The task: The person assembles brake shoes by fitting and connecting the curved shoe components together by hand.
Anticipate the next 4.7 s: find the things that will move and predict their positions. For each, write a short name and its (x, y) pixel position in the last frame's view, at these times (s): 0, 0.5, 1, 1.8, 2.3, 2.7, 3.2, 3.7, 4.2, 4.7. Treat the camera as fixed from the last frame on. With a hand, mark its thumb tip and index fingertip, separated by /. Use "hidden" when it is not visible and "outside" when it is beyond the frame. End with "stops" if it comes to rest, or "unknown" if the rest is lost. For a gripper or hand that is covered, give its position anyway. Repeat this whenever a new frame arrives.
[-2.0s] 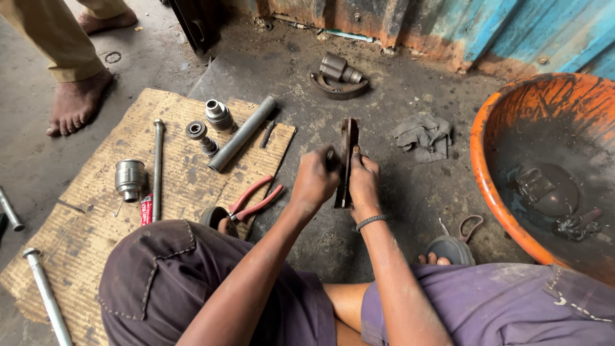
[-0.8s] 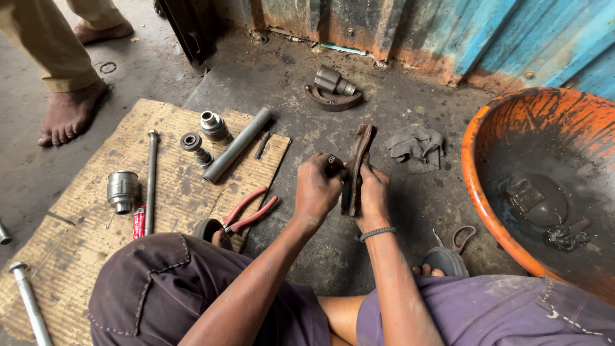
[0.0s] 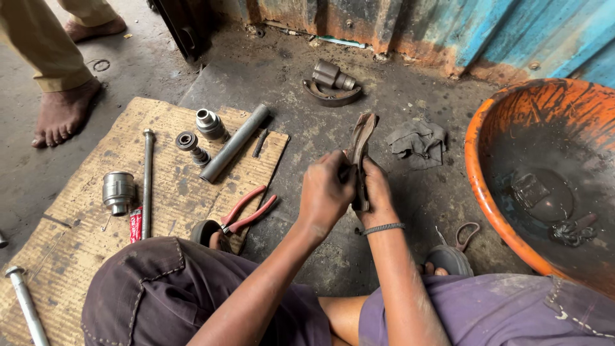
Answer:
curved rusty brake shoe: (359, 160) (345, 164) (324, 167) (316, 174) (335, 160) (336, 164) (330, 177) (332, 175) (337, 169) (330, 175)
small folded piece of dark sandpaper: (346, 170) (327, 156) (309, 150) (305, 140) (302, 135) (314, 137) (319, 145) (325, 154) (273, 134) (318, 149)
left hand: (346, 172)/(345, 171) (330, 161)/(328, 161) (311, 151)/(303, 155) (309, 145)/(298, 146) (303, 132)/(297, 130) (317, 140)/(313, 137) (328, 142)/(316, 143) (324, 159)/(319, 155) (280, 129)/(277, 133) (322, 149)/(319, 151)
right hand: (360, 154)/(347, 156) (349, 161)/(342, 166) (331, 169)/(330, 183) (322, 178)/(319, 188) (342, 158)/(334, 165) (344, 157)/(328, 162) (334, 164)/(326, 168) (333, 171)/(330, 177) (336, 172)/(331, 177) (336, 168)/(328, 169)

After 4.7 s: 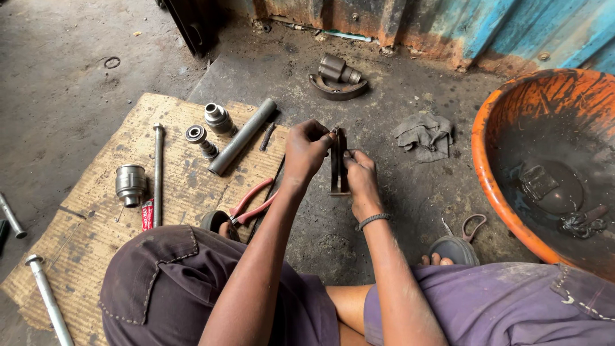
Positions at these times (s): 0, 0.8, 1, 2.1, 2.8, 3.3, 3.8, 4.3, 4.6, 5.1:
curved rusty brake shoe: (338, 161) (337, 167) (327, 182) (338, 162) (333, 168) (342, 163) (336, 168) (350, 167) (343, 168) (345, 168)
small folded piece of dark sandpaper: (328, 136) (325, 143) (282, 126) (321, 142) (319, 140) (328, 143) (325, 140) (299, 130) (322, 138) (325, 149)
left hand: (331, 135)/(329, 138) (329, 141)/(327, 141) (293, 129)/(294, 131) (326, 143)/(323, 138) (326, 142)/(327, 138) (331, 145)/(331, 142) (331, 143)/(331, 139) (307, 132)/(308, 126) (328, 138)/(329, 133) (323, 153)/(329, 147)
right hand: (345, 155)/(337, 156) (342, 145)/(333, 155) (333, 157)/(324, 163) (346, 156)/(338, 164) (343, 154)/(334, 166) (343, 154)/(335, 165) (344, 155)/(334, 166) (351, 155)/(345, 166) stops

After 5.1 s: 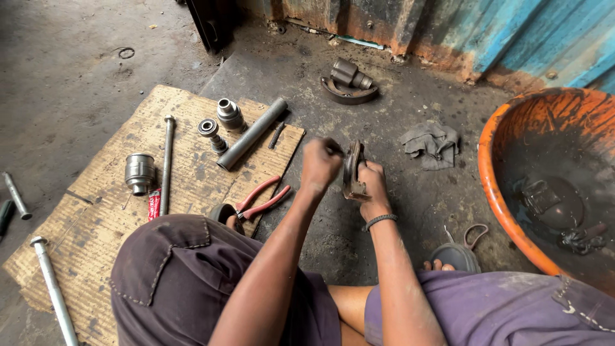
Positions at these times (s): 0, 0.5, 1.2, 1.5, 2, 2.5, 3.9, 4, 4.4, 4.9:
curved rusty brake shoe: (354, 171) (354, 170) (357, 169) (353, 170) (361, 171) (359, 171) (360, 170) (362, 170) stops
small folded piece of dark sandpaper: (335, 151) (344, 151) (342, 158) (342, 144) (346, 148) (346, 150) (353, 163) (351, 161) (350, 144) (358, 156)
left hand: (333, 154)/(339, 149) (349, 153)/(346, 155) (346, 162)/(340, 162) (349, 152)/(342, 150) (352, 159)/(347, 155) (357, 154)/(344, 148) (355, 171)/(356, 164) (355, 173)/(355, 168) (357, 150)/(356, 146) (360, 158)/(360, 153)
right hand: (359, 161)/(350, 169) (359, 157)/(350, 166) (364, 154)/(353, 160) (361, 156)/(351, 159) (370, 158)/(358, 151) (367, 154)/(357, 157) (369, 152)/(358, 147) (371, 151)/(360, 146) (375, 150)/(364, 147) (375, 149)/(365, 143)

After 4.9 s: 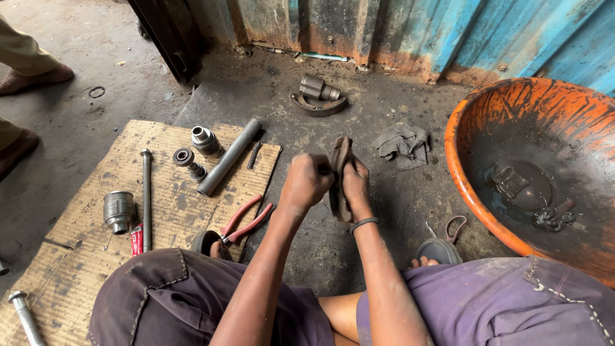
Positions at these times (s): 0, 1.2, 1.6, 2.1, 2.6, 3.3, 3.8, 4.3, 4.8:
small folded piece of dark sandpaper: (325, 167) (326, 170) (326, 169) (321, 159) (319, 153) (319, 158) (324, 164) (326, 169) (321, 158)
right hand: (345, 157)/(335, 153) (346, 159)/(336, 161) (345, 160)/(334, 167) (336, 163)/(326, 169) (338, 163)/(328, 168) (352, 159)/(342, 160) (345, 160)/(338, 167) (346, 159)/(335, 163) (342, 161)/(333, 169)

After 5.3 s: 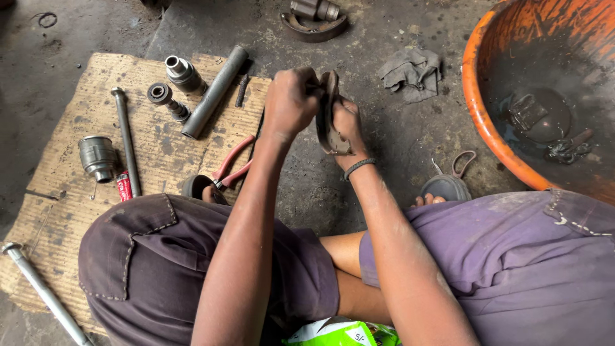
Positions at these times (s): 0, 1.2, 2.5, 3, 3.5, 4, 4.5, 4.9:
curved rusty brake shoe: (328, 113) (328, 113) (334, 112) (324, 114) (320, 115) (317, 119) (318, 121) (323, 113)
small folded piece of dark sandpaper: (314, 87) (314, 90) (315, 105) (305, 91) (306, 92) (269, 67) (308, 66) (312, 96)
left hand: (316, 95)/(319, 93) (314, 100)/(315, 97) (314, 114)/(318, 108) (311, 88)/(304, 86) (309, 94)/(305, 88) (275, 64)/(269, 65) (302, 82)/(302, 74) (308, 101)/(310, 93)
right hand: (334, 95)/(323, 102) (333, 100)/(324, 108) (339, 91)/(326, 91) (333, 95)/(320, 101) (324, 99)/(314, 107) (322, 101)/(312, 114) (320, 102)/(311, 116) (328, 98)/(317, 109)

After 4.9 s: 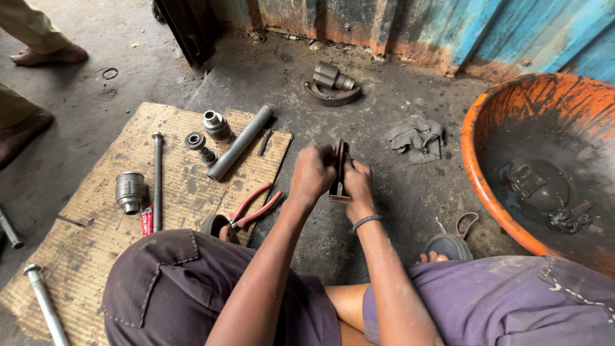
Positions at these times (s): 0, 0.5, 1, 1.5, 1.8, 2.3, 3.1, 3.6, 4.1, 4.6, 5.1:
curved rusty brake shoe: (339, 171) (340, 175) (355, 167) (350, 170) (352, 169) (356, 164) (355, 166) (347, 177) (359, 167) (365, 169) (360, 171)
small folded piece of dark sandpaper: (331, 157) (339, 147) (334, 146) (349, 143) (347, 144) (345, 168) (347, 158) (346, 138) (351, 169) (355, 182) (348, 181)
left hand: (327, 160)/(329, 154) (335, 161)/(335, 154) (330, 159)/(332, 155) (346, 157)/(350, 147) (347, 166)/(352, 155) (338, 170)/(345, 164) (348, 168)/(354, 164) (343, 145)/(352, 125) (346, 173)/(355, 167) (352, 180)/(362, 174) (346, 178)/(355, 171)
right hand: (345, 159)/(334, 167) (342, 160)/(331, 166) (359, 154)/(349, 154) (355, 152)/(344, 152) (357, 152)/(346, 154) (365, 149)/(354, 151) (361, 156)/(350, 151) (355, 154)/(343, 153) (367, 152)/(357, 157) (370, 149)/(359, 147) (366, 154)/(354, 154)

